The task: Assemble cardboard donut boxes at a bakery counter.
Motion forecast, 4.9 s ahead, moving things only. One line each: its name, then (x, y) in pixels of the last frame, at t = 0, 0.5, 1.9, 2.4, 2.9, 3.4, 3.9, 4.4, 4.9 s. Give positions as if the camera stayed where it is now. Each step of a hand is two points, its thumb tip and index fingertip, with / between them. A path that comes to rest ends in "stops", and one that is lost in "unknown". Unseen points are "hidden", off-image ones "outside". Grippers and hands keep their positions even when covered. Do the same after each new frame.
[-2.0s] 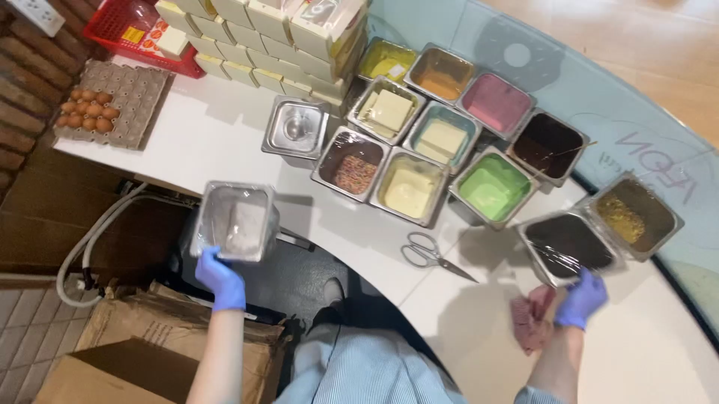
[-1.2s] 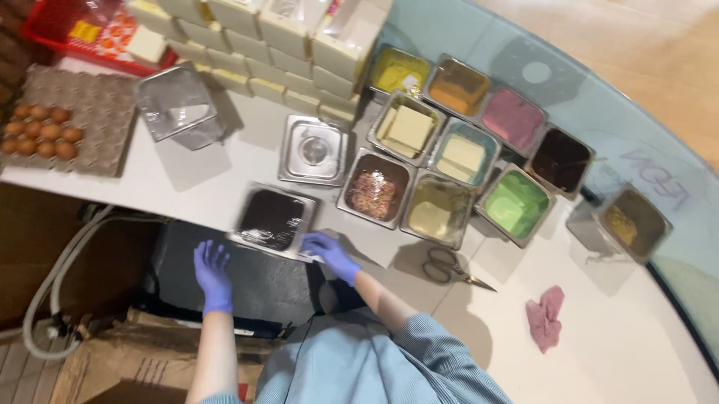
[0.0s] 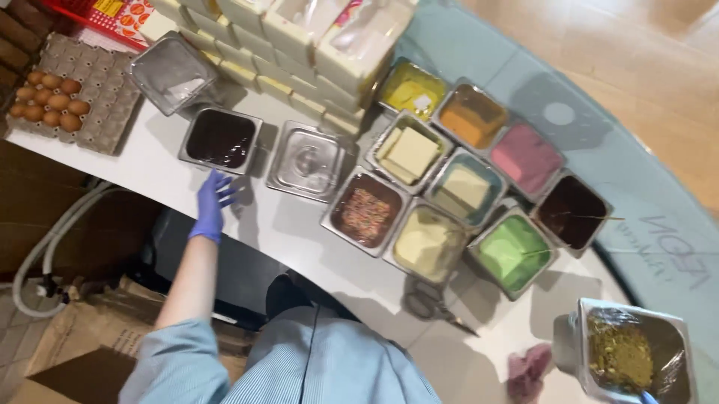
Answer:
film-covered steel pan of dark topping: (220, 139) (245, 140) (214, 102) stops
film-covered steel pan of yellow-green crumbs: (633, 353) (240, 222) (192, 177) stops
pink cloth: (527, 371) (527, 371) (527, 371) (527, 371) (509, 343) (494, 318) (441, 290) stops
row of four windowed donut boxes: (298, 17) (298, 17) (273, 15) (376, 84) outside outside stops
row of five windowed donut boxes: hidden hidden hidden outside outside outside outside outside (265, 17)
left hand: (213, 170)/(223, 173) (226, 158)/(238, 166) (159, 5)/(172, 7) (234, 49)/(254, 24) (491, 326)/(518, 309) (424, 283)/(442, 269) (200, 95)/(210, 80) outside (163, 27)/(169, 15)
right hand: (570, 325)/(558, 315) (326, 260)/(323, 262) (344, 104)/(359, 96) (415, 228)/(439, 217) outside (477, 326)/(490, 324) (456, 290)/(449, 282) (356, 128)/(375, 120) (363, 140)/(384, 131)

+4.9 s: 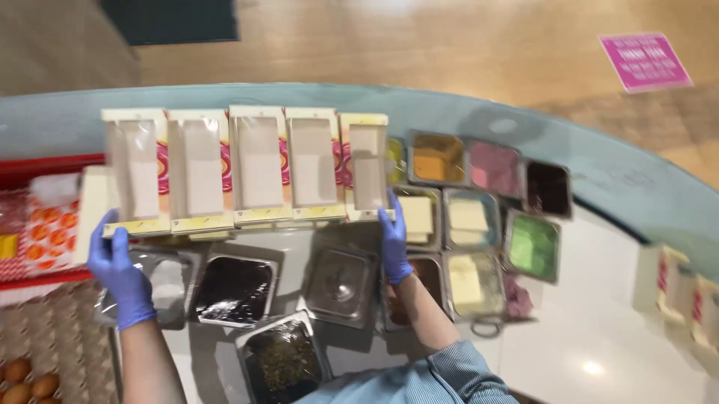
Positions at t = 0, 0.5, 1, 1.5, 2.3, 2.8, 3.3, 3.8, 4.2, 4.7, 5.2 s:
row of five windowed donut boxes: (256, 166) (533, 240) (643, 326) stops
row of three windowed donut boxes: hidden hidden hidden (322, 169) (271, 151) (260, 151) (274, 150) (273, 151) (274, 139) (496, 231) (664, 292)
left hand: (124, 230)/(117, 213) (414, 221)/(419, 195) (561, 276)/(575, 247) (340, 208)/(342, 196) (113, 193)/(100, 198) (212, 195)/(199, 197) (223, 183)/(212, 194) (221, 169)/(226, 178) (218, 168)/(226, 169) (429, 259)/(432, 240) (589, 260)/(563, 242)
right hand: (384, 211)/(390, 191) (622, 382)/(628, 363) outside (519, 279)/(519, 266) (326, 192)/(337, 180) (316, 186)/(328, 171) (322, 187)/(330, 170) (318, 186)/(325, 171) (335, 193)/(344, 171) (527, 324)/(541, 306) outside

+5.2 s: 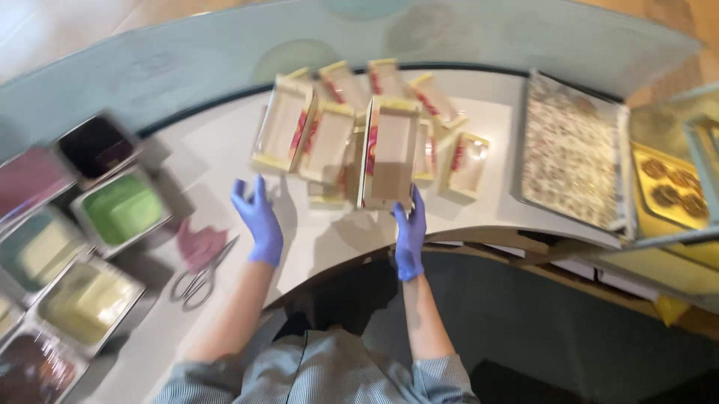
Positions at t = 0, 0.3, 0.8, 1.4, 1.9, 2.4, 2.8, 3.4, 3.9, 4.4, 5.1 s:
cream windowed donut box: (389, 154) (409, 157) (388, 134) (447, 112) (488, 108) (489, 108) (500, 108) (497, 128) (492, 155) (514, 138) (527, 92)
left hand: (262, 176)/(243, 178) (374, 178)/(369, 164) (373, 151)/(367, 141) (432, 149)/(410, 139) (474, 145)/(446, 130) (476, 140)/(449, 134) (493, 142)/(458, 131) (479, 149)/(445, 142) (455, 144)/(446, 146) (479, 162)/(476, 156) (497, 111)/(500, 94)
right hand: (399, 202)/(413, 182) (420, 209)/(432, 191) (462, 197)/(481, 188) (450, 150)/(455, 119) (479, 149)/(488, 116) (490, 153)/(497, 123) (490, 159)/(497, 119) (505, 165)/(501, 149) (506, 156)/(493, 162) (520, 142)/(524, 128) (501, 157)/(493, 144)

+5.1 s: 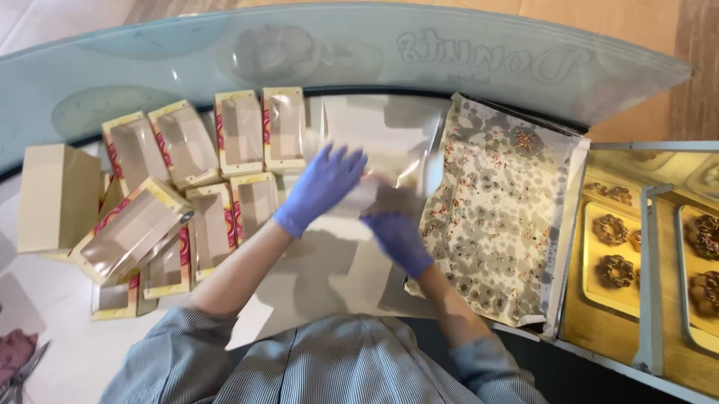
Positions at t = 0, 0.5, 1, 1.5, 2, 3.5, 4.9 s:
cream windowed donut box: (376, 168) (374, 107) (376, 112) (390, 85) (390, 85) (402, 93) (406, 83)
cream windowed donut box: (284, 129) (284, 129) (284, 129) (284, 129) (284, 129) (284, 129) (355, 189)
left hand: (355, 181)/(360, 157) (365, 147)/(369, 121) (383, 170)/(391, 148) (371, 194)/(372, 175) (358, 188)/(357, 169) (357, 139)/(353, 123) (343, 204)/(325, 189)
right hand: (374, 230)/(363, 215) (375, 163)/(368, 154) (377, 163)/(373, 155) (398, 153)/(401, 146) (401, 139)/(408, 124) (444, 118)/(445, 117) (357, 211)/(380, 194)

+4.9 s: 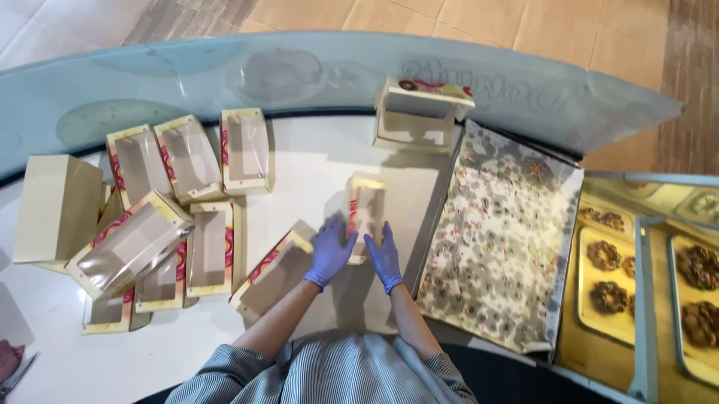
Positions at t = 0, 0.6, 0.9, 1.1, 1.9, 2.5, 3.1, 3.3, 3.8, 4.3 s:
cream windowed donut box: (365, 215) (352, 221) (361, 223) (335, 215) (352, 253) (339, 266) (335, 242) (350, 215) (351, 218) (352, 223)
left hand: (352, 231)/(334, 214) (358, 246)/(331, 215) (364, 260)/(335, 215) (334, 235)/(308, 213) (313, 232)/(323, 214) (332, 262)/(336, 248) (327, 237)/(323, 218) (310, 218)/(244, 187) (296, 222)/(288, 206) (306, 226)/(295, 217)
right hand: (365, 237)/(388, 221) (349, 260)/(379, 219) (342, 263)/(380, 214) (415, 228)/(413, 207) (406, 243)/(401, 235) (374, 261)/(389, 243) (377, 252)/(404, 211) (392, 237)/(404, 216) stops

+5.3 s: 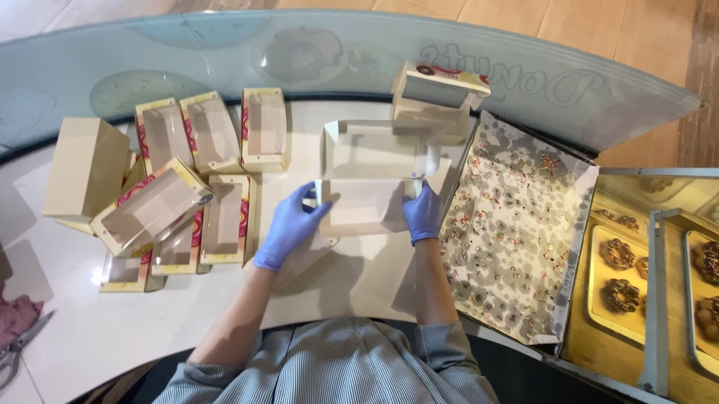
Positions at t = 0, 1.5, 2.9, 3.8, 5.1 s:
cream windowed donut box: (371, 189) (357, 107) stops
cream windowed donut box: (265, 129) (289, 149) (368, 225) (369, 263) (355, 253)
left hand: (329, 203)/(314, 182) (308, 163)/(258, 148) (359, 234)/(336, 209) (334, 244)/(334, 223) (342, 240)/(349, 228)
right hand: (407, 193)/(416, 178) (367, 188)/(370, 179) (398, 243)/(412, 205) (396, 265)/(393, 254) (388, 246)/(382, 235)

